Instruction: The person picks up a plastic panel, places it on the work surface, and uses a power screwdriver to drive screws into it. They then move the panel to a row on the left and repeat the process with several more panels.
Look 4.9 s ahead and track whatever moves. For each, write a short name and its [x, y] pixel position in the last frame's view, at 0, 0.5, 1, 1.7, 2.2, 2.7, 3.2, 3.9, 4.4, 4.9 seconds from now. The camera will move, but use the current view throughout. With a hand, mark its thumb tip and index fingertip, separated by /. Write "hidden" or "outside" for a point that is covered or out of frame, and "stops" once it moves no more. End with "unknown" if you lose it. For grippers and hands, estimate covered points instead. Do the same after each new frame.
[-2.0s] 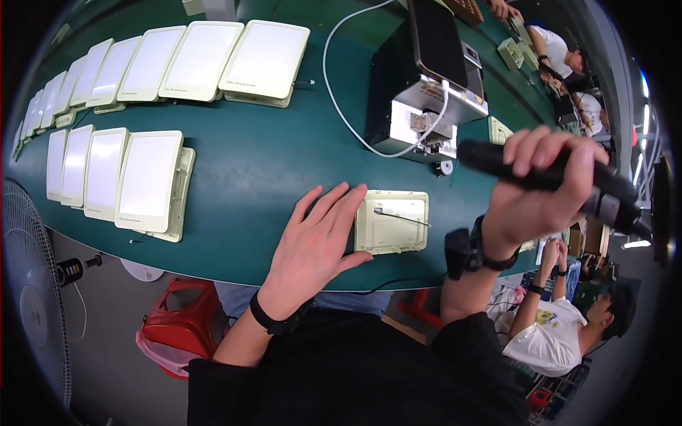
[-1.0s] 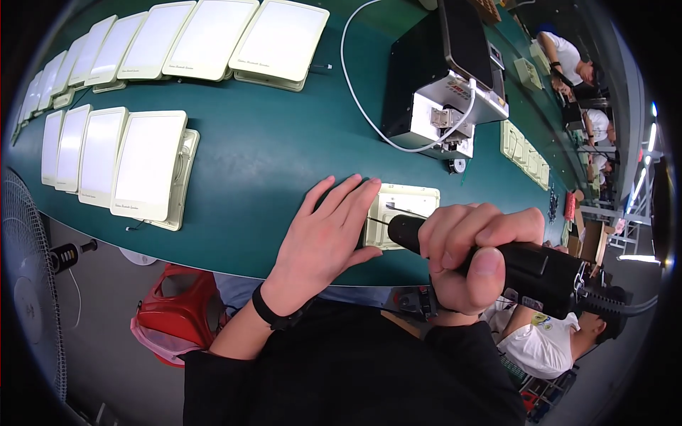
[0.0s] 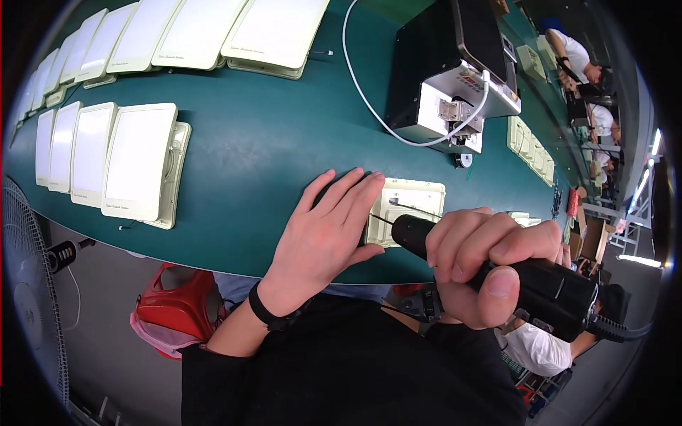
black electric screwdriver: [499, 269] [490, 272] [494, 289] [574, 251] [531, 276] [551, 282] [562, 212] [579, 223] [560, 224] [513, 296]
cream plastic panel with wire: [406, 213] [406, 213] [402, 211] [403, 199] stops
left hand: [372, 247]/[382, 179] [371, 245]/[381, 180] [369, 242]/[377, 178] [370, 233]/[370, 171] stops
right hand: [491, 296]/[511, 247] [484, 272]/[489, 232] [449, 323]/[471, 273] [605, 254]/[594, 226] [534, 273]/[527, 254] [571, 285]/[562, 257] [584, 183]/[577, 174] [606, 188]/[593, 178] [582, 198]/[573, 184] [507, 303]/[507, 265]

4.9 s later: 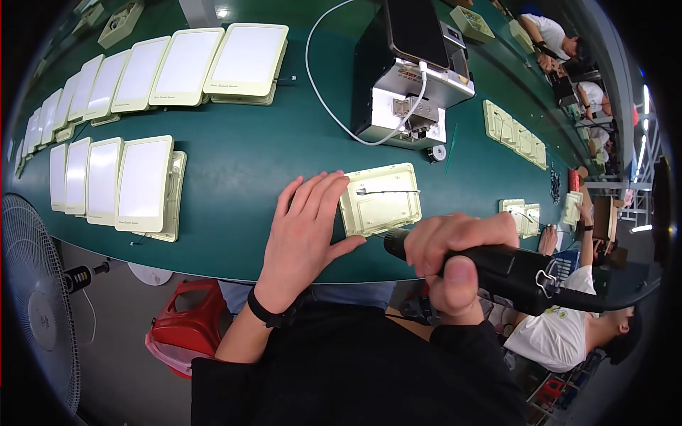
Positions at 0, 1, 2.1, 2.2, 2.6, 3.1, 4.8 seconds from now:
black electric screwdriver: [475, 266] [551, 166] [508, 140] [508, 141] [507, 141] [511, 140] [497, 141]
cream plastic panel with wire: [380, 199] [252, 198] [193, 178] [187, 176] [161, 172] stops
left hand: [357, 237]/[350, 181] [259, 244]/[231, 207] [221, 208]/[173, 173] [212, 206]/[165, 171] [186, 200]/[145, 167] [249, 224]/[238, 196] [242, 227]/[241, 229]
right hand: [463, 271]/[468, 237] [552, 135]/[550, 138] [512, 117]/[507, 118] [513, 118]/[508, 117] [514, 119]/[509, 113] [534, 110]/[528, 125] [525, 101]/[524, 117]

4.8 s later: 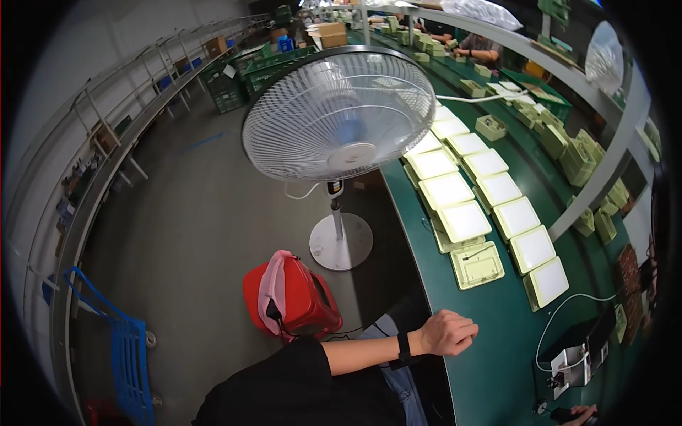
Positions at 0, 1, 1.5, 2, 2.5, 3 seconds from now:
black electric screwdriver: [569, 415] [579, 407] [576, 410] [585, 398] [586, 402] [571, 425]
left hand: [466, 333]/[466, 333] [474, 322]/[471, 323] [453, 323]/[455, 321] [461, 312]/[459, 311] outside outside

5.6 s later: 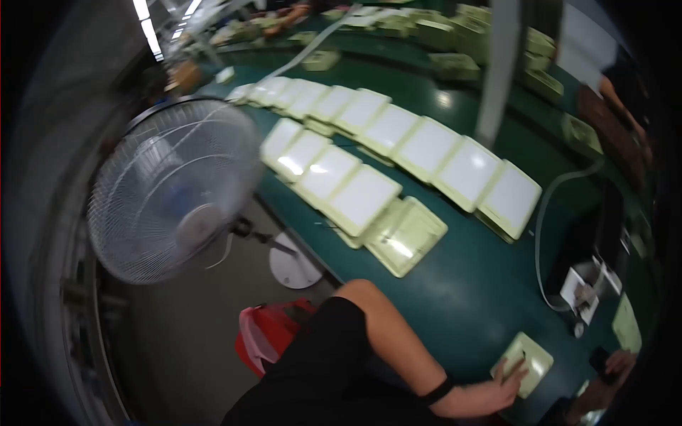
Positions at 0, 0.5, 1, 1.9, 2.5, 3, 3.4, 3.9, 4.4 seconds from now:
black electric screwdriver: [607, 364] hidden [613, 341] [599, 343] [626, 323] [596, 332] [603, 333] [616, 332] [626, 340]
cream plastic panel with wire: [522, 364] [527, 346] [529, 341] stops
left hand: [500, 394]/[515, 375] [483, 408]/[512, 366] [492, 403]/[510, 360] [487, 398]/[508, 360] [490, 405]/[511, 361] [485, 409]/[492, 367] [489, 405]/[505, 362] [491, 404]/[512, 361] [488, 403]/[511, 361]

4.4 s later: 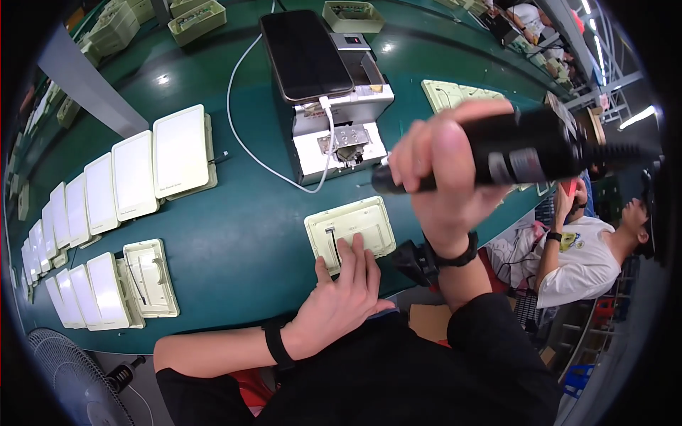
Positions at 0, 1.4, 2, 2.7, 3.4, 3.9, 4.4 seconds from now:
black electric screwdriver: [482, 155] [452, 127] [439, 160] [382, 247] [467, 137] [482, 276] [470, 268]
cream plastic panel with wire: [350, 234] [350, 234] [350, 234] [350, 234] [363, 233] [362, 231] [359, 224]
left hand: [387, 300]/[360, 255] [396, 312]/[381, 259] [402, 313]/[377, 256] [400, 319]/[380, 264] [345, 264]/[350, 225] [338, 266]/[348, 226] [337, 270]/[347, 225]
right hand: [443, 128]/[456, 119] [421, 89]/[430, 80] [450, 119]/[456, 107] [339, 246]/[367, 213] [435, 101]/[445, 96] [467, 272]/[479, 250] [461, 261]/[468, 243]

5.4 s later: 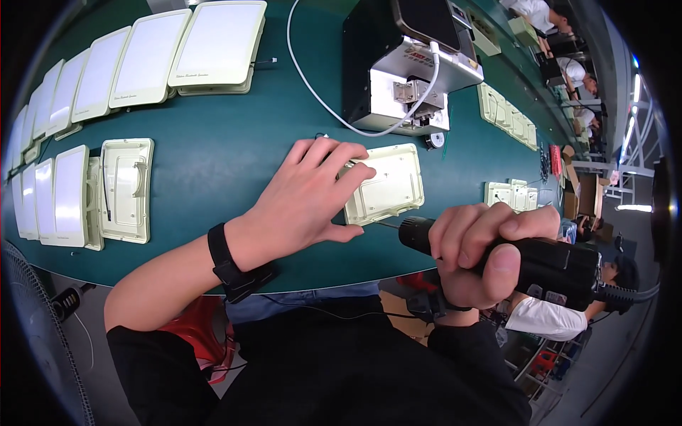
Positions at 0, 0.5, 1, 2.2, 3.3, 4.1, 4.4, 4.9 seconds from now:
black electric screwdriver: [503, 259] [488, 273] [523, 288] [572, 121] [535, 187] [497, 182] [490, 189] [560, 120]
cream plastic panel with wire: [383, 184] [379, 181] [207, 184] [183, 180] stops
cream plastic panel with wire: [498, 196] [498, 196] [498, 196] [376, 212] [371, 207] stops
left hand: [350, 227]/[369, 174] [349, 224]/[388, 181] [296, 238]/[303, 175] [368, 273]/[371, 227] [362, 268]/[367, 225] [366, 273]/[366, 230] [367, 274]/[368, 230] [366, 269]/[368, 225]
right hand: [509, 257]/[512, 225] [477, 265]/[487, 242] [541, 308]/[540, 282] [575, 89]/[566, 74] [542, 172]/[537, 157] [468, 152]/[474, 136] [457, 156]/[467, 148] [569, 77]/[571, 72]

